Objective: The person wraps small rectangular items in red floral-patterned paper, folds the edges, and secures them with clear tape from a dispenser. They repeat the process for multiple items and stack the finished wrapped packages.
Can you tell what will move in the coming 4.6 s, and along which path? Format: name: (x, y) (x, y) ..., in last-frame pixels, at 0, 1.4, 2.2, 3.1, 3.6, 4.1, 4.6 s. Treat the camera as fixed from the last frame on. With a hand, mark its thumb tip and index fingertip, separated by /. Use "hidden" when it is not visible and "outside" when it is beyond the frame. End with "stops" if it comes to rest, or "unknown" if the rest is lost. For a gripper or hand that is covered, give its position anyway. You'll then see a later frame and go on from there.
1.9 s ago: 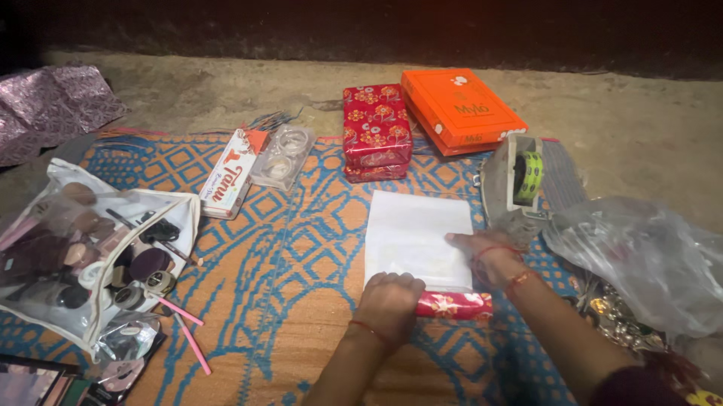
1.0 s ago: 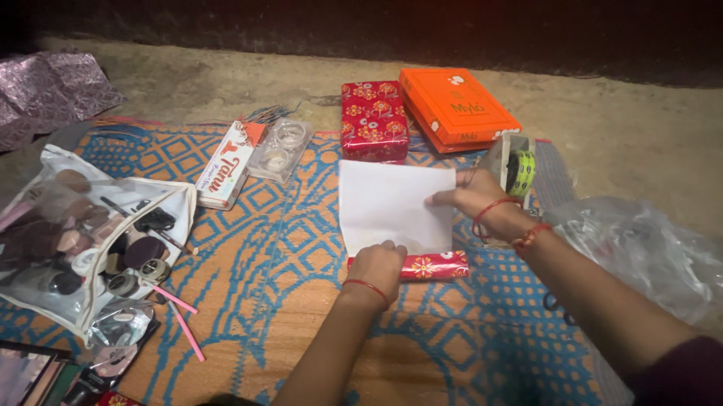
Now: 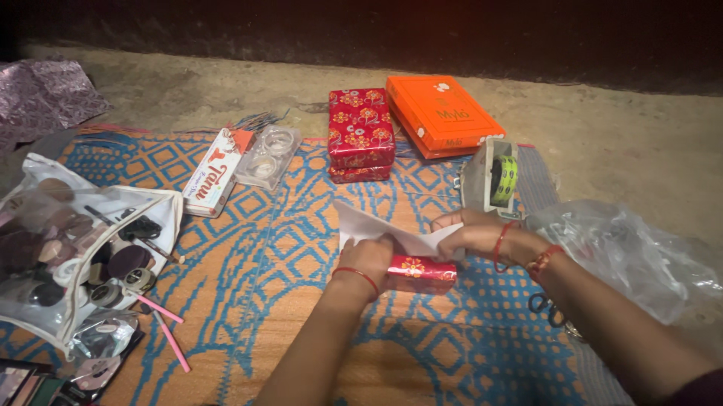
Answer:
small box in red floral wrapping paper: (404, 263) (411, 273) (404, 271) (406, 267) (408, 266) (397, 247) (394, 244)
left hand: (391, 283)/(385, 249) (392, 265)/(392, 263) (397, 294)/(402, 271) (374, 283)/(396, 252) (377, 295)/(393, 270) (371, 287)/(375, 276) (379, 283)/(386, 268)
right hand: (443, 255)/(438, 253) (451, 267)/(457, 262) (440, 279)/(454, 272) (440, 295)/(436, 284) (429, 311)/(440, 293) (440, 279)/(437, 275) (442, 273)/(439, 260)

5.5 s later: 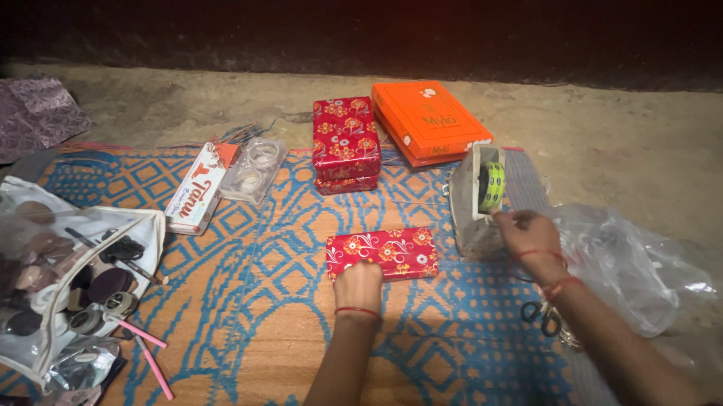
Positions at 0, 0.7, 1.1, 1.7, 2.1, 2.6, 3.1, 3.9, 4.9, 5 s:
right hand: (494, 212)/(509, 218) (505, 211)/(493, 213) (497, 212)/(495, 208) (487, 226)/(501, 225) (491, 224)/(485, 224) (481, 230)/(482, 231) (479, 233)/(479, 236) (447, 256)/(442, 253) (393, 264)/(398, 265) (392, 265)/(397, 266)

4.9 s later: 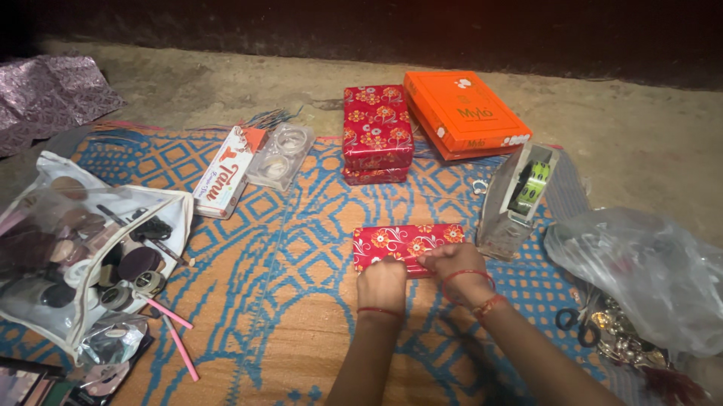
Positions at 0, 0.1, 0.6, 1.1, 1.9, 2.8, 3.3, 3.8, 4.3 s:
left hand: (391, 277)/(396, 276) (391, 277)/(396, 276) (392, 276)/(396, 274) (399, 274)/(401, 271) (411, 274)/(409, 266) (413, 272)/(411, 266) (418, 267)/(412, 258) (420, 284)/(413, 255) (393, 256)/(403, 219)
right hand: (421, 259)/(426, 260) (421, 260)/(425, 261) (420, 259)/(425, 257) (425, 266)/(428, 255) (422, 266)/(429, 257) (423, 280)/(451, 229) (426, 281)/(451, 232) (440, 288)/(458, 242) (456, 256)/(477, 263)

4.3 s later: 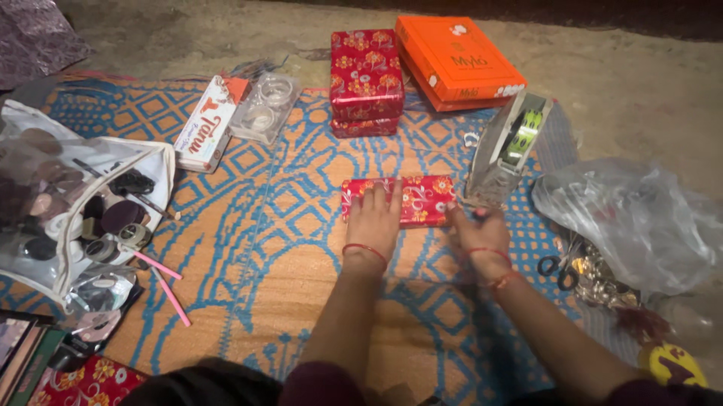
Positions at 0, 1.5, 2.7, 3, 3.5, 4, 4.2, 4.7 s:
small box in red floral wrapping paper: (401, 202) (430, 184) (424, 196) (420, 197) (414, 199) stops
left hand: (387, 211)/(397, 173) (408, 198)/(379, 150) (407, 179)/(404, 173) (397, 174)/(393, 174) (396, 176)/(392, 174) (399, 174)/(393, 169) (397, 176)/(382, 145) (399, 178)/(404, 174)
right hand: (449, 210)/(470, 218) (434, 195)/(439, 162) (426, 207)/(430, 171) (429, 194)/(451, 166) (438, 193)/(437, 177) (440, 185)/(436, 175) (439, 182)/(448, 164) (439, 183)/(432, 175)

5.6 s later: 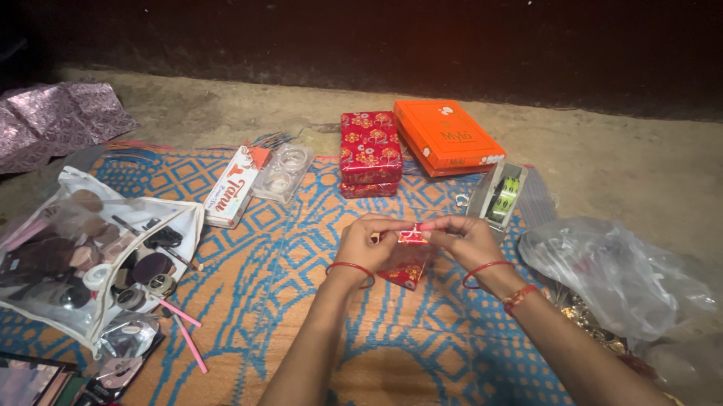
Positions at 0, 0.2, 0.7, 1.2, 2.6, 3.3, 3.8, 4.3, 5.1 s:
left hand: (395, 235)/(409, 224) (402, 238)/(409, 225) (406, 234)/(408, 225) (408, 232)/(408, 226) (408, 234)/(406, 227) (405, 225)/(392, 211) (409, 230)/(400, 227) (408, 228)/(401, 224) (407, 224)/(404, 221)
right hand: (427, 235)/(423, 230) (427, 236)/(423, 231) (427, 235)/(423, 229) (448, 241)/(450, 231) (442, 237)/(440, 228) (439, 229)/(432, 224) stops

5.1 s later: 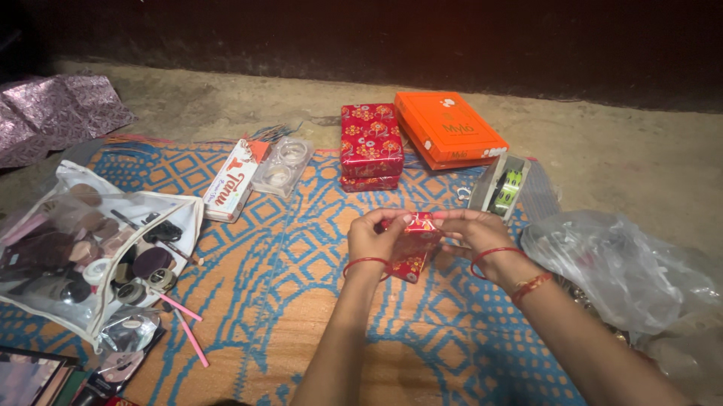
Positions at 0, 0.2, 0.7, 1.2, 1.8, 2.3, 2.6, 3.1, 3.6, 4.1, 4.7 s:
grey tape dispenser with green roll: (499, 193) (499, 193) (499, 193) (499, 193) (478, 202) (463, 204) (457, 203) (464, 204) (460, 203) (463, 202) (466, 203)
right hand: (442, 223)/(435, 218) (442, 222)/(434, 218) (464, 215)/(457, 209) (519, 220)/(513, 223) (514, 217)/(507, 216) (504, 203)/(513, 206) (503, 206)/(504, 206) (501, 216)/(501, 221) (505, 221)/(510, 222) (494, 237)/(494, 240) (493, 241)/(492, 237)

